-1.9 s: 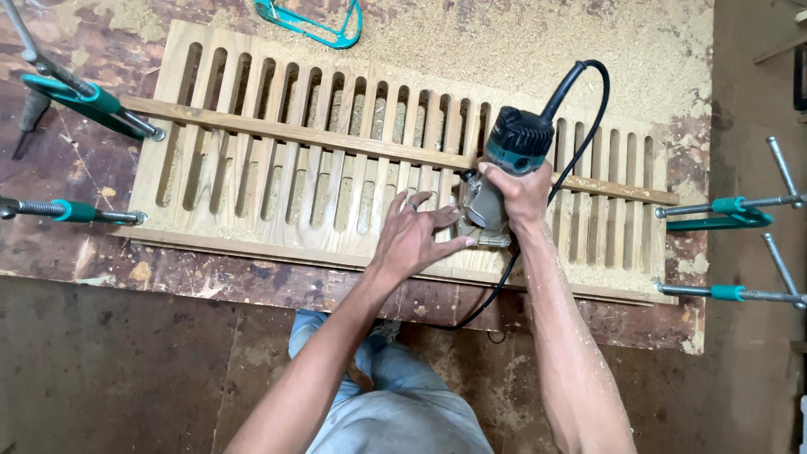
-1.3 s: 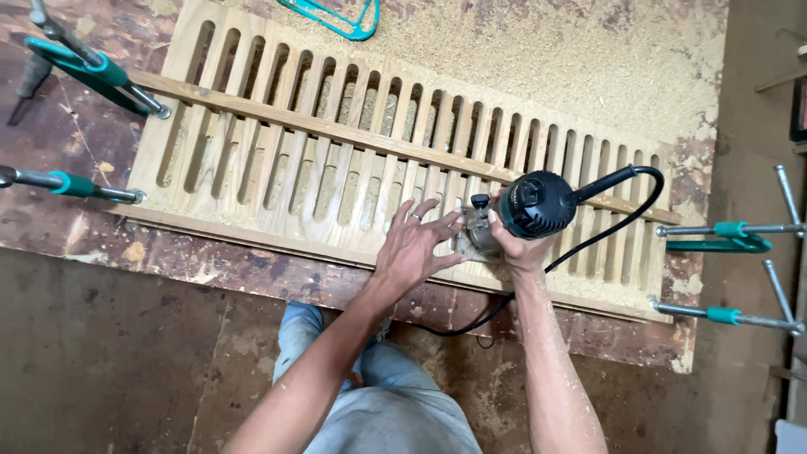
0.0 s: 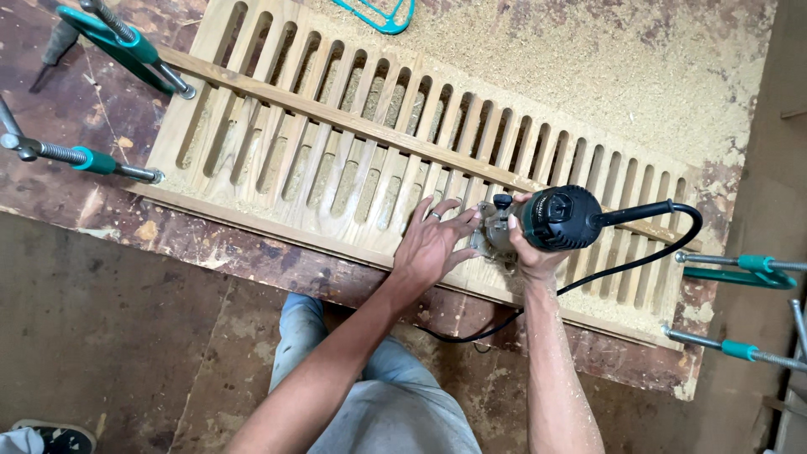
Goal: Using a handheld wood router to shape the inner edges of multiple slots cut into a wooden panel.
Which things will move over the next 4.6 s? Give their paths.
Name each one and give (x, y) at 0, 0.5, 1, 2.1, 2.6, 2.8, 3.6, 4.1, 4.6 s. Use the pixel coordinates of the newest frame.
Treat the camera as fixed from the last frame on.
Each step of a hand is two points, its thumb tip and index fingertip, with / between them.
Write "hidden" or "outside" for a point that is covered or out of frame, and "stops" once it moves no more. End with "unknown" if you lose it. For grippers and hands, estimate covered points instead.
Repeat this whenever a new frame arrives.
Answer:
black and teal corded trim router: (540, 224) (540, 220) (542, 211) (543, 207) (547, 207) (552, 212) (545, 233) (540, 244) (545, 228)
left hand: (478, 254)/(478, 223) (479, 248)/(481, 217) (479, 239)/(482, 206) (479, 236)/(483, 203) (480, 236)/(485, 204) (484, 239)/(490, 212) (486, 257)/(484, 224) (438, 275)/(412, 264) (516, 355)/(519, 347)
right hand: (506, 211)/(534, 197) (507, 204)/(537, 190) (507, 197)/(543, 180) (509, 193)/(540, 181) (511, 192)/(543, 178) (515, 196)/(549, 182) (504, 220)/(535, 209) (495, 241)/(527, 216) (502, 225)/(529, 207)

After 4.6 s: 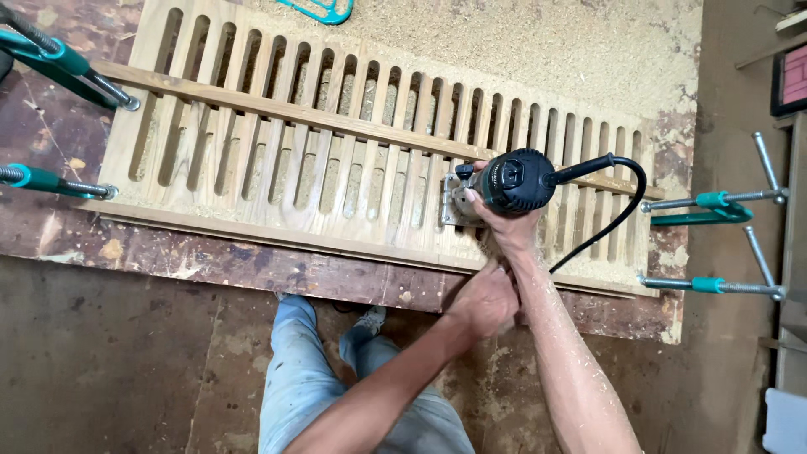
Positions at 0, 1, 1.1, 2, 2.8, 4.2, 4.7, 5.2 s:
black and teal corded trim router: (502, 187) (497, 201) (497, 207) (498, 211) (496, 222) (496, 229) (492, 229) (498, 222)
left hand: (497, 320)/(500, 311) (378, 266)/(361, 228) (354, 268)/(330, 219) (445, 277)/(449, 191) (443, 274)/(449, 198) (445, 278)/(443, 202) (439, 278)/(440, 205) (443, 279)/(437, 199)
right hand: (461, 191)/(483, 168) (452, 204)/(474, 184) (455, 209)/(474, 191) (457, 211)/(478, 194) (457, 218)/(479, 203) (449, 233)/(481, 205) (442, 236)/(473, 207) (443, 221)/(483, 198)

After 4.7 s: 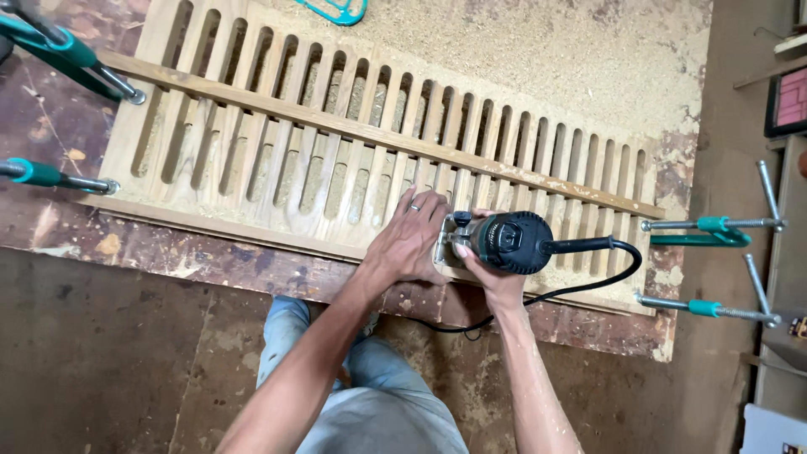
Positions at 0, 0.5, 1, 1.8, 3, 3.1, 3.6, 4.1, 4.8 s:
black and teal corded trim router: (499, 242) (505, 236) (506, 220) (512, 194) (513, 201) (509, 214) (502, 239) (499, 206) (506, 194)
left hand: (443, 287)/(448, 215) (446, 289)/(445, 209) (450, 295)/(446, 202) (450, 291)/(447, 200) (456, 288)/(454, 211) (459, 285)/(454, 222) (454, 282)/(446, 244) (442, 247)/(444, 216) (477, 257)/(457, 208)
right hand: (449, 247)/(482, 219) (451, 232)/(492, 211) (456, 218)/(495, 196) (460, 189)/(505, 166) (469, 195)/(505, 175) (469, 207)/(504, 190) (465, 233)/(489, 219) (459, 192)/(497, 181) (465, 207)/(485, 182)

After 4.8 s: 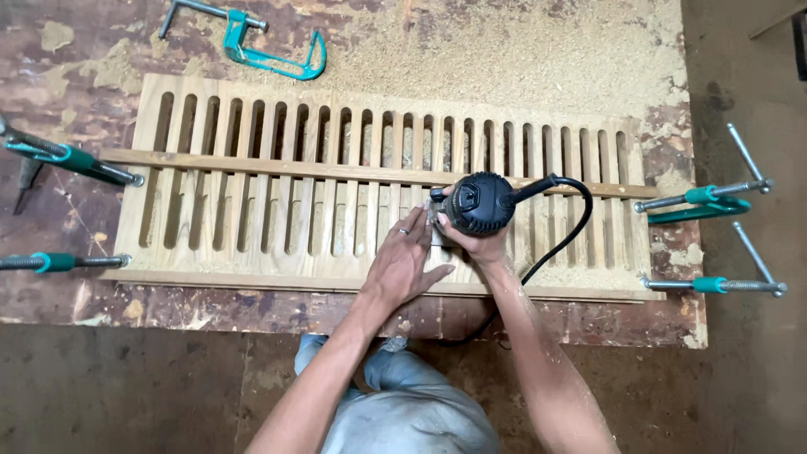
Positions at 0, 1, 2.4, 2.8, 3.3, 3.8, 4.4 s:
black and teal corded trim router: (470, 207) (468, 243) (469, 228) (465, 254) (465, 199) (468, 195) (470, 249)
left hand: (455, 272)/(431, 228) (425, 313)/(421, 285) (505, 349)/(505, 299) (410, 303)/(411, 303) (427, 244)/(429, 225) (436, 239)/(433, 220) (433, 279)/(428, 260)
right hand: (431, 227)/(445, 200) (436, 245)/(449, 229) (442, 240)/(457, 207) (429, 264)/(441, 241) (430, 206)/(443, 196) (432, 204)/(457, 181) (438, 253)/(451, 237)

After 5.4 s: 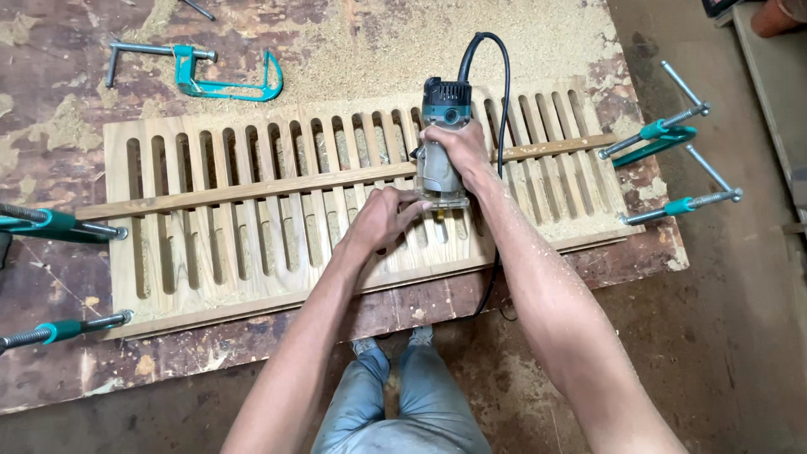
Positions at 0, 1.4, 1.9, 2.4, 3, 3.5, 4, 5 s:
black and teal corded trim router: (444, 145) (478, 174) (481, 195) (480, 186) (478, 172) (484, 172) (483, 181) (484, 193)
left hand: (427, 216)/(422, 208) (461, 245)/(451, 226) (460, 244)/(450, 223) (446, 233)/(441, 212) (444, 219)/(439, 199) (446, 219)/(442, 202) (447, 230)/(443, 211) (465, 256)/(426, 263)
right hand: (418, 137)/(431, 133) (446, 188)/(466, 166) (453, 207)/(464, 186) (449, 192)/(463, 168) (446, 180)/(458, 165) (449, 178)/(469, 153) (452, 187)/(469, 162) (455, 202)/(469, 179)

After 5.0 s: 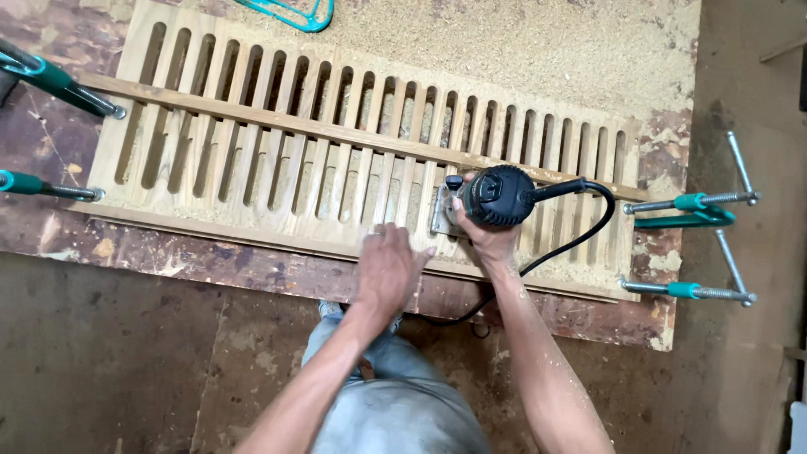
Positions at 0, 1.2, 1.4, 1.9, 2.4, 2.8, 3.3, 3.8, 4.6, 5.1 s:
black and teal corded trim router: (484, 201) (481, 232) (481, 235) (478, 234) (485, 201) (478, 206) (472, 238) (478, 230) (482, 227) (484, 180)
left hand: (443, 257)/(404, 249) (435, 279)/(442, 206) (433, 281)/(439, 212) (438, 280)/(439, 205) (440, 284)/(436, 201) (418, 214)/(423, 177) (458, 172)/(456, 160) (467, 176)/(468, 149) (435, 250)/(439, 209) (442, 211)/(437, 178)
right hand: (453, 199)/(474, 181) (447, 230)/(463, 214) (447, 235)/(470, 214) (450, 224)/(456, 223) (451, 197)/(472, 184) (445, 204)/(460, 193) (450, 221)/(458, 221) (450, 214)/(457, 214) (446, 179)/(462, 168) (456, 168)/(467, 164)

